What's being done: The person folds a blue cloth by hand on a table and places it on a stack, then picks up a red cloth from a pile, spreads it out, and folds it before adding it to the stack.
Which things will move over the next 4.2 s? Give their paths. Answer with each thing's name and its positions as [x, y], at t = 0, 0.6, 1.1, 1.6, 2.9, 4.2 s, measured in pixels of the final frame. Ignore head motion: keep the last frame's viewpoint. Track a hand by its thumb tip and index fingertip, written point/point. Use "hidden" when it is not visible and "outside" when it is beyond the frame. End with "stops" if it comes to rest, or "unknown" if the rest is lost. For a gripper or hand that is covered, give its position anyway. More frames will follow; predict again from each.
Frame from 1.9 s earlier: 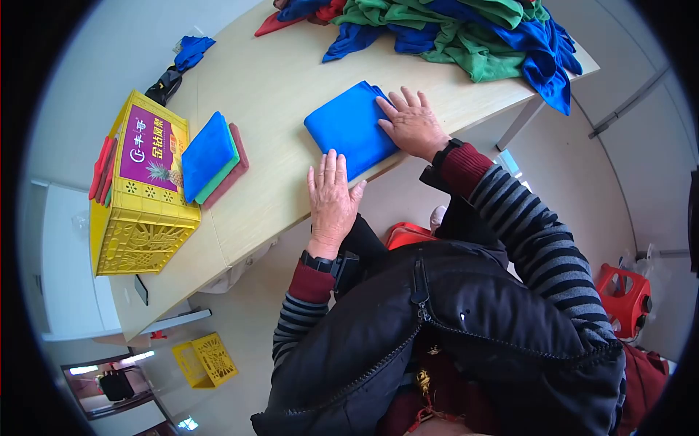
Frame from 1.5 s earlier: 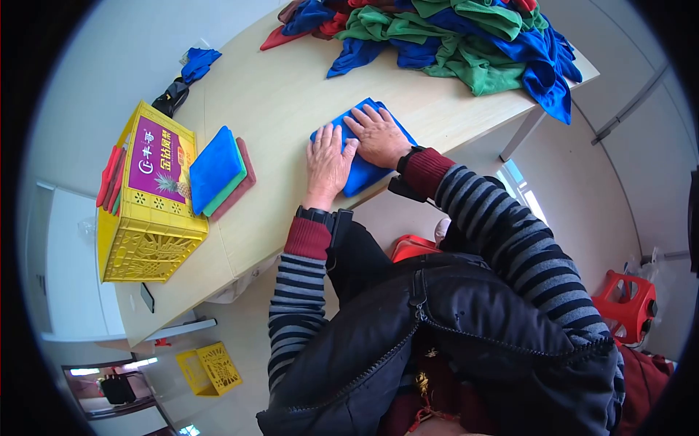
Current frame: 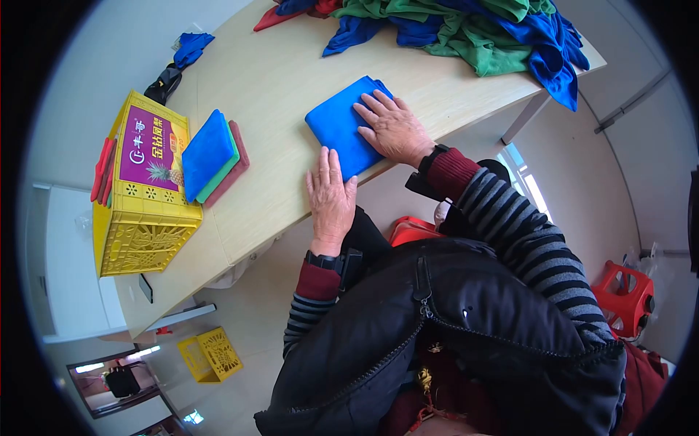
left hand: [355, 176]/[331, 151] [323, 116]/[312, 101] [326, 155]/[310, 145] [363, 125]/[348, 104] [329, 137]/[312, 121] [350, 141]/[337, 121]
right hand: [360, 128]/[358, 102] [363, 129]/[360, 103] [355, 140]/[354, 111] [354, 133]/[358, 104] [365, 135]/[373, 103] [351, 157]/[350, 124]

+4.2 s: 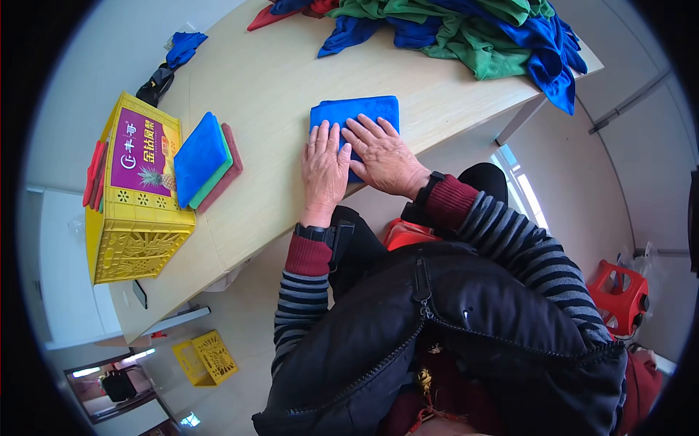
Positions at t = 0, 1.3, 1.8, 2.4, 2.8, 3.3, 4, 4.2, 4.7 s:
right hand: [348, 163]/[347, 128] [347, 143]/[341, 116] [343, 139]/[340, 111] [337, 141]/[337, 111] stops

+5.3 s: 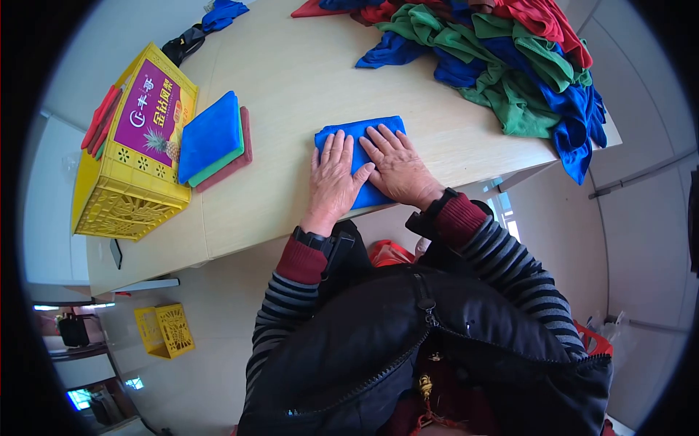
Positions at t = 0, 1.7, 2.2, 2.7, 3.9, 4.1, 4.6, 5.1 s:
folded blue cloth: [363, 162] [185, 118] [195, 121] [201, 127] [206, 130] stops
red cloth: hidden hidden hidden hidden [544, 8] [541, 6] [422, 116] [362, 163]
left hand: [371, 168]/[348, 139] [163, 125]/[172, 112] [172, 129]/[180, 118] [185, 149]/[199, 145] [311, 192]/[310, 194] [313, 192]/[313, 195] [308, 192]/[307, 193] [295, 194]/[298, 191]
right hand: [368, 170]/[365, 139] [386, 177]/[387, 151] unknown

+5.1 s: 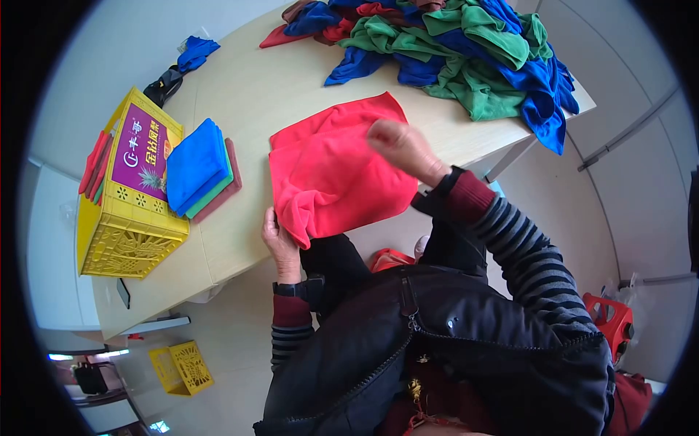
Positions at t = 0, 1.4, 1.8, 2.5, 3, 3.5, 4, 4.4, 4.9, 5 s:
red cloth: [341, 171] [344, 170] [345, 167] [347, 164] [347, 161] [349, 157] [340, 142] [314, 89] [313, 110] [316, 117]
left hand: [284, 209]/[286, 206] [267, 148]/[268, 155] [274, 137]/[271, 138] [287, 127]/[285, 127] [286, 123]/[284, 124] [287, 120]/[284, 120] [258, 108]/[256, 110] [181, 86]/[183, 87] [146, 101]/[149, 98] [154, 113]/[158, 108]
right hand: [368, 150]/[369, 144] [408, 114]/[408, 113] [397, 96]/[395, 95] [387, 96]/[386, 95] [383, 92]/[382, 91] [379, 89]/[378, 87] [389, 67]/[390, 64] [413, 6]/[413, 4] outside outside

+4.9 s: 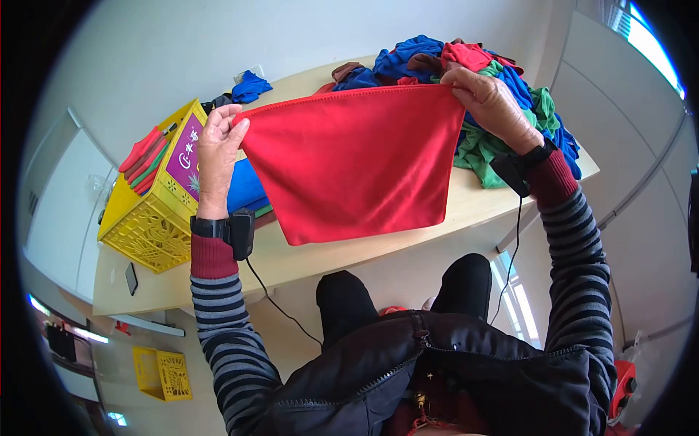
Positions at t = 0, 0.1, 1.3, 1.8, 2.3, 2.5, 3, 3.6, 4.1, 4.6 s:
red cloth: [358, 161] [360, 168] [349, 140] [352, 192] [359, 209] stops
left hand: [243, 115]/[244, 113] [246, 127]/[248, 123] [251, 115]/[252, 115] [289, 241]/[290, 237] [300, 269]/[301, 263] [302, 272]/[303, 265] [318, 241]/[317, 231] [322, 191]/[309, 176] [335, 184]/[322, 169] [380, 178]/[373, 159]
right hand: [455, 86]/[450, 81] [455, 87]/[451, 84] [418, 72]/[416, 69] [423, 211]/[416, 205] [439, 234]/[432, 228] [439, 235]/[433, 229] [390, 235]/[390, 223] [378, 237]/[379, 214] [393, 231]/[397, 207] [397, 231]/[400, 208]

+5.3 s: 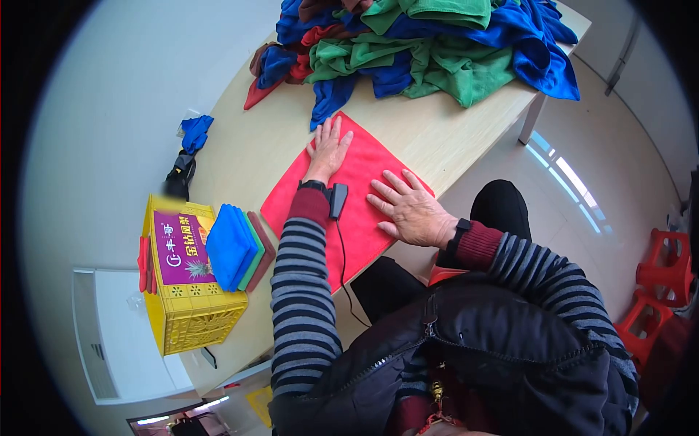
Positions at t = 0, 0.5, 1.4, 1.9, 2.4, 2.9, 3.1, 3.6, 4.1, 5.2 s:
red cloth: [344, 198] [344, 198] [344, 198] [344, 198] [344, 198] [344, 198] [344, 198] [344, 198] [344, 198] [348, 225]
right hand: [379, 224]/[371, 194] [380, 225]/[370, 195] [298, 184]/[293, 161] [344, 139]/[345, 114] [335, 207]/[328, 179] [374, 165]/[373, 136] [348, 209]/[340, 176] [382, 213]/[373, 184] [409, 237]/[385, 203] [410, 196]/[400, 195]

